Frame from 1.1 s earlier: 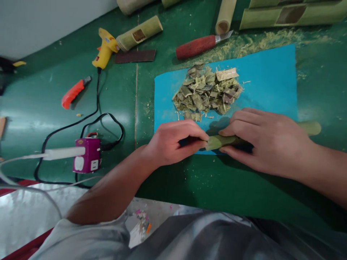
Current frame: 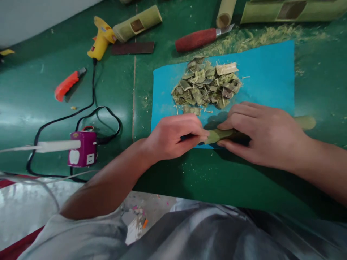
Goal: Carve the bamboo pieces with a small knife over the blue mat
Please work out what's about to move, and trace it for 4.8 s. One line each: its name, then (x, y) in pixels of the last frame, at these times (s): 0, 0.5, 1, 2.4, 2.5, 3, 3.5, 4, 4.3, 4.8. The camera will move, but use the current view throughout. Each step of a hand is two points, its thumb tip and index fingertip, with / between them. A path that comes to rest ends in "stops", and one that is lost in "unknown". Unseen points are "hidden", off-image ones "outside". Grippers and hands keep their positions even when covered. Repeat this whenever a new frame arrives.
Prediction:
left hand: (192, 139)/(192, 141) (191, 139)/(190, 142) (192, 140)/(191, 143) (192, 141)/(189, 144) (191, 143)/(188, 146) (190, 143)/(191, 144) (191, 143)/(191, 145) (190, 139)/(192, 134) (190, 140)/(185, 139) (186, 140)/(194, 128)

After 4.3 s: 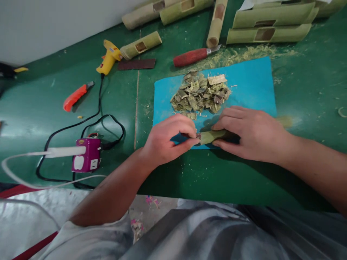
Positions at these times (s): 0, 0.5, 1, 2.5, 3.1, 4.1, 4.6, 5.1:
small piece of dark sandpaper: (197, 136) (194, 136) (196, 135) (199, 139) (198, 134) (202, 135) (199, 140) (199, 144)
left hand: (185, 140)/(181, 140) (182, 141)/(188, 130) (191, 139)/(189, 134) (186, 141)/(191, 138) (186, 138)/(186, 132) (185, 140)/(182, 141) (182, 139)/(187, 137) (182, 142)/(189, 140)
right hand: (201, 140)/(201, 136) (201, 140)/(200, 136) (201, 140)/(201, 135) (202, 141)/(200, 136) (203, 145)/(189, 134) (202, 146)/(192, 139) (202, 140)/(194, 131) (202, 140)/(202, 137)

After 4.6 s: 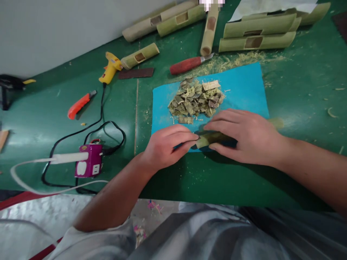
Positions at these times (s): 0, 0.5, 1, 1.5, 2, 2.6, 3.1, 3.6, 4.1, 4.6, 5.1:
green bamboo tube with a cut-out slot: (240, 134) (239, 133) (240, 131) (238, 131) (239, 129) (238, 130) (239, 128) (237, 131) (238, 128) (243, 128) (232, 139)
left hand: (178, 142)/(183, 140) (178, 145)/(185, 143) (179, 147)/(185, 144) (178, 146)/(185, 144) (180, 147)/(187, 144) (180, 147)/(186, 144) (181, 146)/(185, 146) (182, 150)/(185, 146) (186, 146)/(188, 145) (182, 143)/(187, 139) (183, 127)/(186, 121)
right hand: (197, 143)/(190, 134) (198, 143)/(198, 139) (197, 144)/(198, 140) (198, 144)/(199, 140) (196, 144)/(198, 139) (197, 144)/(198, 139) (197, 143)/(198, 139) (198, 143)/(198, 139) (197, 142)/(197, 137) (231, 134)/(240, 131) (218, 148)/(232, 149)

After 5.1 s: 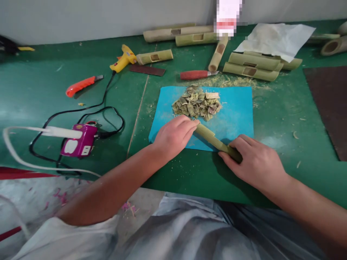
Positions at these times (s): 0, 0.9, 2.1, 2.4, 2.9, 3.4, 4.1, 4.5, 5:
left hand: (181, 128)/(184, 123) (186, 135)/(189, 131) (182, 133)/(186, 128) (185, 135)/(188, 129) (186, 137)/(188, 131) (184, 135)/(187, 130) (182, 133)/(184, 130) (187, 131)/(189, 126) (186, 132)/(188, 127)

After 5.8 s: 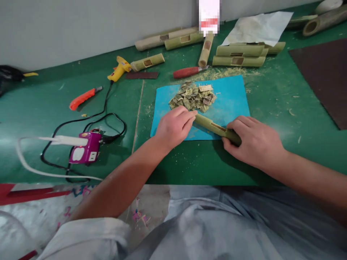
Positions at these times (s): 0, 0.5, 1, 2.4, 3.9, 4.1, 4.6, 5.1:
left hand: (180, 118)/(183, 114) (188, 125)/(190, 122) (180, 118)/(183, 113) (180, 117)/(183, 112) (184, 119)/(185, 114) (186, 120)/(187, 116) (185, 121)/(187, 115) (182, 119)/(181, 118)

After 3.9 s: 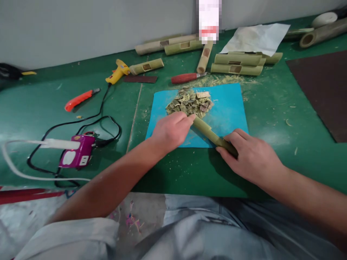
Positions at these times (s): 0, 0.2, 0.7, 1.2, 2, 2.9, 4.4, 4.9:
left hand: (180, 127)/(182, 121) (182, 128)/(184, 123) (181, 128)/(184, 123) (178, 126)/(178, 125) (178, 124)/(181, 117) (183, 133)/(188, 127) (182, 127)/(186, 121) (184, 134)/(189, 128)

